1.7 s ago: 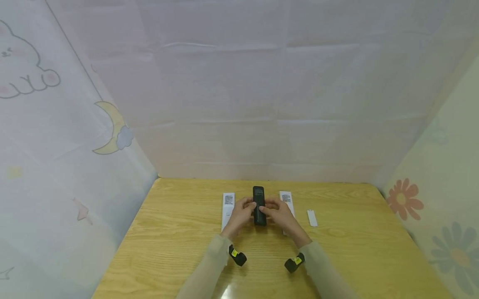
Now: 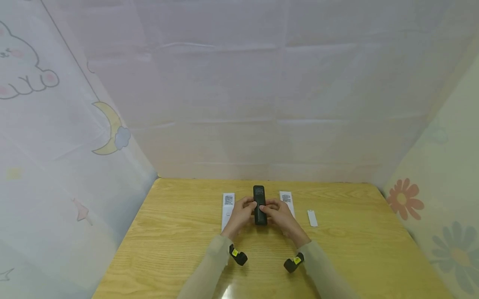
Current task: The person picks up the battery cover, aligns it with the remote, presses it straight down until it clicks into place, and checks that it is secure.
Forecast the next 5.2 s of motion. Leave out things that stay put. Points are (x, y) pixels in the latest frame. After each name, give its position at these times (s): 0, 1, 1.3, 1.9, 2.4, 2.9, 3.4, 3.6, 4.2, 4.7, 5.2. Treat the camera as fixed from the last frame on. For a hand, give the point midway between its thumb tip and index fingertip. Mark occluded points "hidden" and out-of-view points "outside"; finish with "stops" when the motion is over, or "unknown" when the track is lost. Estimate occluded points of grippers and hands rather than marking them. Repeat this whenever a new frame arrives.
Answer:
black remote control: (260, 204) (259, 205) (259, 206) (259, 206) (259, 208) (258, 209) (258, 210) (258, 211) stops
black battery cover: (260, 213) (260, 214) (260, 214) (260, 214) (260, 216) (259, 217) (259, 219) stops
left hand: (261, 201) (260, 202) (260, 202) (260, 202) (260, 204) (260, 205) (261, 206) (261, 208) (260, 210) stops

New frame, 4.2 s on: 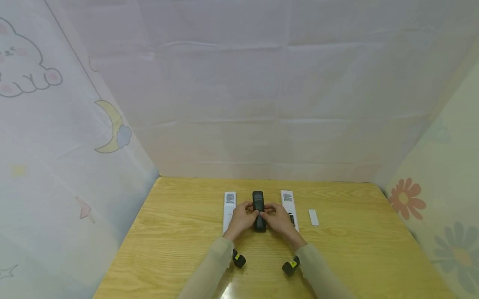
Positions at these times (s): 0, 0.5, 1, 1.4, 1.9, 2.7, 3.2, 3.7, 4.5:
left hand: (262, 209) (261, 210) (261, 211) (260, 212) (260, 213) (263, 207) (267, 207) (273, 206) (283, 212)
right hand: (267, 211) (267, 212) (267, 212) (274, 207) (280, 204) (294, 204) (302, 204) (306, 203) (316, 205)

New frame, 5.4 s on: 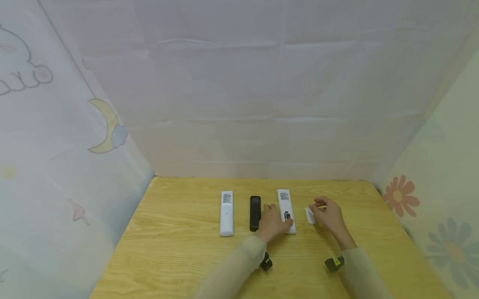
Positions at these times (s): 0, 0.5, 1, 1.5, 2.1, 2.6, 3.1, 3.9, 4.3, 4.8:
white battery cover: (310, 216) (310, 215) (309, 212) (310, 212) (311, 213) (312, 216) (313, 215) (312, 210) (311, 207) (308, 204)

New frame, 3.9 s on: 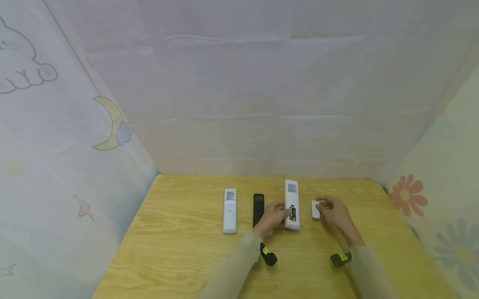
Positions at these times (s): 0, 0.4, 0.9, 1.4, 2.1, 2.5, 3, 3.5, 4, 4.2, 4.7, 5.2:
white battery cover: (316, 209) (315, 206) (312, 203) (310, 204) (309, 204) (307, 203) (304, 202) (301, 204) (299, 203) (298, 204) (298, 205) (295, 208)
right hand: (322, 204) (321, 200) (319, 196) (318, 197) (316, 197) (315, 195) (312, 195) (308, 196) (307, 196) (306, 196) (305, 197) (303, 200)

